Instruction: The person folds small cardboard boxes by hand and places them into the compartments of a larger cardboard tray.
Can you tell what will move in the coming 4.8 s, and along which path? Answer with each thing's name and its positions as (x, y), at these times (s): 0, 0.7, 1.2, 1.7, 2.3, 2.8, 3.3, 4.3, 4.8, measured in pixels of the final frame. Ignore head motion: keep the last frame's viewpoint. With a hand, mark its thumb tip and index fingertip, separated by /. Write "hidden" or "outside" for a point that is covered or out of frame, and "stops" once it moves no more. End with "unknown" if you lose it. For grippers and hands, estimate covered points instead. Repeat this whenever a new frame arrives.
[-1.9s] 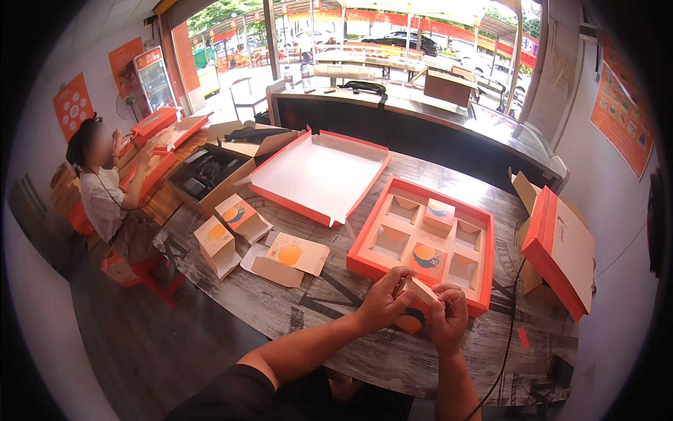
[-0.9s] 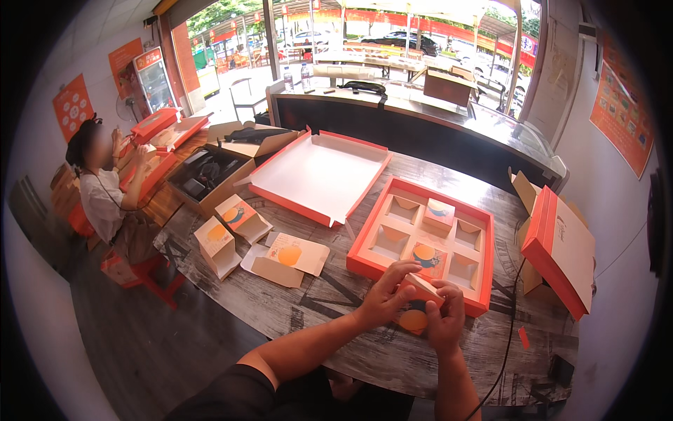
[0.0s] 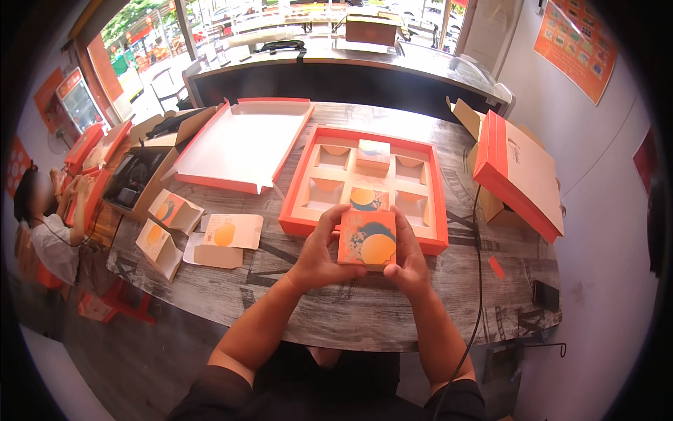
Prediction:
small orange moon-print box: (367, 239) (389, 244) (379, 276) (334, 211) (328, 174) (330, 160) stops
left hand: (365, 276)/(349, 206) (351, 266)/(358, 232) (362, 298)/(364, 267) (328, 247)/(310, 216) (323, 191)/(309, 169) (328, 172)/(327, 148) (325, 169)/(330, 146) (344, 186)/(334, 156) (336, 205)/(334, 166)
right hand: (383, 268)/(392, 208) (425, 226)/(392, 215) (397, 228)/(358, 241) (372, 248)/(380, 229) (373, 251)/(379, 235) (371, 250)/(379, 240) (371, 250)/(379, 243) (371, 251)/(378, 243) (373, 249)/(381, 237)

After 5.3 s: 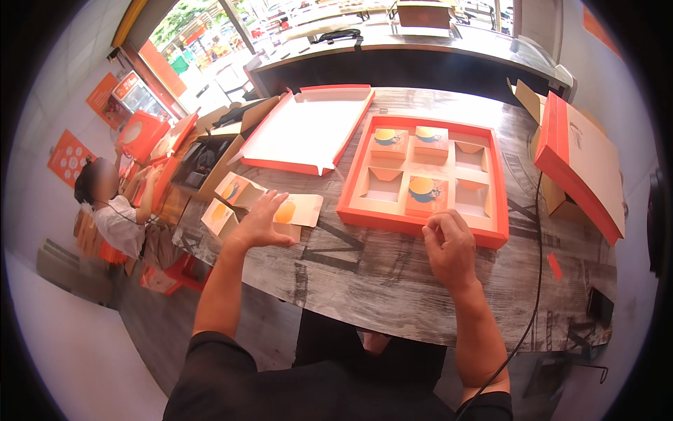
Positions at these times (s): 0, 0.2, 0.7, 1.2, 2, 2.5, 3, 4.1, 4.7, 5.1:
small orange moon-print box: (290, 214) (290, 214) (285, 214) (302, 217) (405, 226) (398, 239) (399, 245) (394, 254) (390, 256) (389, 257)
left hand: (290, 241)/(284, 194) (281, 253)/(290, 198) (281, 245)/(296, 191) (306, 253)/(316, 214) (389, 213)/(395, 189) (390, 218)/(400, 217) (394, 216)/(396, 198) (401, 225)/(406, 215) (399, 227)/(407, 222) (398, 226)/(406, 225)
right hand: (427, 229)/(433, 229) (427, 228)/(433, 228) (420, 234)/(427, 234) (410, 244)/(419, 236) (425, 237)/(434, 197) (424, 237)/(432, 217) (425, 236)/(438, 218) (427, 238)/(431, 233) (422, 241)/(424, 236) (417, 247)/(422, 241)

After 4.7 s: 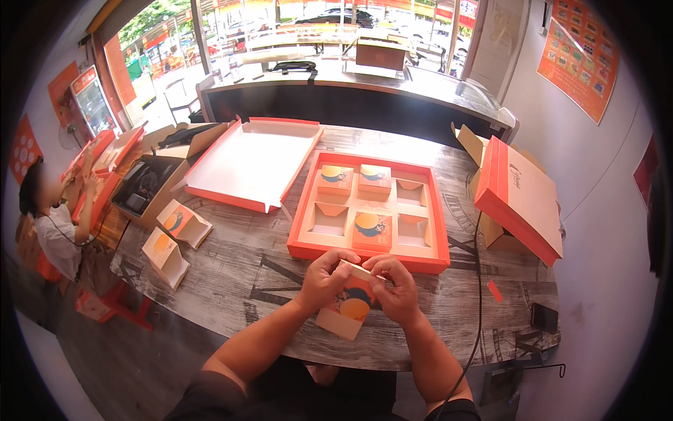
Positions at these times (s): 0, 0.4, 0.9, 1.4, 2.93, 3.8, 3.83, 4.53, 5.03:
small orange moon-print box: (350, 297) (350, 298) (360, 292) (368, 293) (365, 266) (359, 277) (359, 277) (356, 283) (356, 283)
left hand: (347, 266)/(355, 261) (346, 265)/(353, 263) (348, 264)/(357, 256) (346, 264)/(355, 251) (351, 269)/(345, 233) (348, 267)/(346, 250) (347, 267)/(346, 249) (345, 268)/(345, 254) (349, 274)/(344, 260)
right hand: (371, 279)/(374, 275) (367, 285)/(371, 279) (371, 276)/(371, 260) (382, 266)/(376, 259) (375, 275)/(383, 248) (375, 272)/(384, 255) (375, 272)/(383, 256) (370, 279)/(374, 266) (371, 281)/(375, 272)

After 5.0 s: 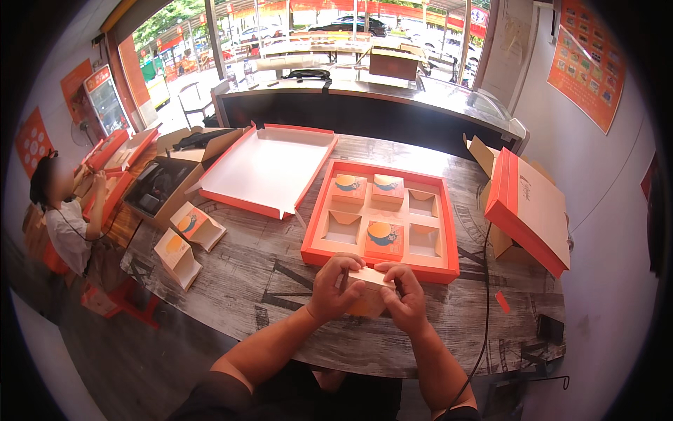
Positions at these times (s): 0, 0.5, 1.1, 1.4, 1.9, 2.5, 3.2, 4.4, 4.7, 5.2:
left hand: (361, 282)/(356, 267) (358, 284)/(357, 273) (367, 284)/(362, 277) (367, 287)/(362, 277) (365, 294)/(357, 285) (358, 292)/(364, 285) (348, 284)/(345, 277) (352, 277)/(345, 273) stops
right hand: (382, 289)/(386, 280) (373, 295)/(381, 288) (380, 291)/(389, 282) (381, 291)/(391, 281) (377, 296)/(389, 290) (384, 292)/(388, 277) (381, 292)/(386, 279) (379, 294)/(387, 283) (382, 292)/(390, 282) (374, 302)/(389, 285)

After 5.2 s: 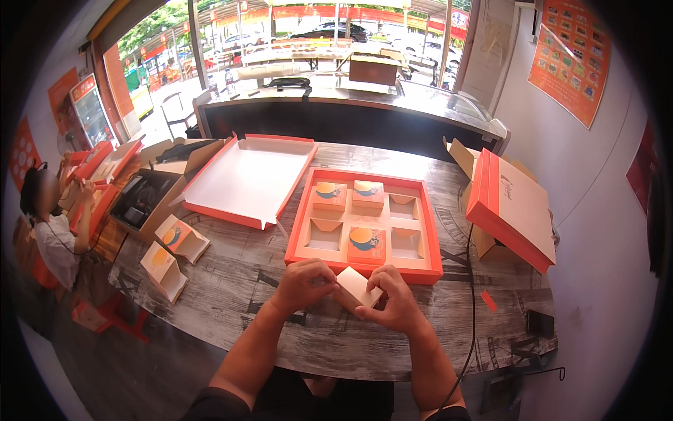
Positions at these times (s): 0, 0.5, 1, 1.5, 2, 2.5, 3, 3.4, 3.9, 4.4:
small orange moon-print box: (355, 289) (353, 292) (351, 295) (352, 297) (353, 299) (352, 299) (350, 298) (355, 283) (351, 281) (357, 264)
left hand: (335, 286)/(330, 279) (356, 311)/(350, 266) (356, 321)/(357, 268) (355, 323)/(355, 268) (356, 325)/(358, 270) (344, 299)/(346, 283) (341, 298)/(343, 275) (350, 317)/(345, 257) (348, 301)/(340, 254) (352, 300)/(329, 240)
right hand: (358, 307)/(372, 290) (352, 311)/(373, 290) (357, 313)/(367, 286) (357, 318)/(362, 273) (357, 314)/(355, 280) (363, 308)/(356, 294) (358, 308)/(361, 288) (378, 280)/(377, 269) (390, 272)/(366, 267) (374, 279)/(378, 258)

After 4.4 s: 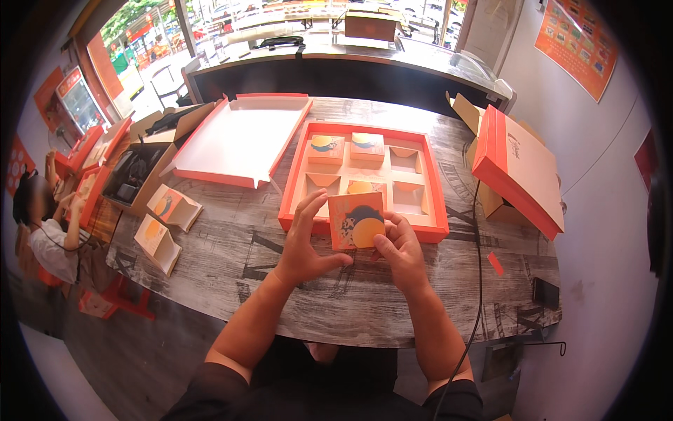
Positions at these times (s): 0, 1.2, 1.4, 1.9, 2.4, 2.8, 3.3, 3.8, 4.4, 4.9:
small orange moon-print box: (356, 221) (371, 278) (365, 260) (352, 243) (321, 181) (321, 185) (320, 184) (319, 189) (309, 201) (309, 201)
left hand: (352, 260)/(324, 195) (353, 298)/(375, 240) (354, 284)/(358, 220) (345, 266)/(344, 234) (307, 196)/(307, 172) (309, 193)/(317, 170) (308, 194)/(319, 172) (323, 206)/(324, 182) (321, 241)/(320, 209) (179, 210)/(165, 193)
right hand: (375, 237)/(379, 214) (373, 237)/(373, 239) (401, 223)/(377, 221) (361, 248)/(371, 213) (353, 253)/(366, 219) (355, 253)/(367, 221) (352, 258)/(366, 224) (354, 258)/(367, 228) (354, 265)/(361, 241) (350, 266)/(353, 244)

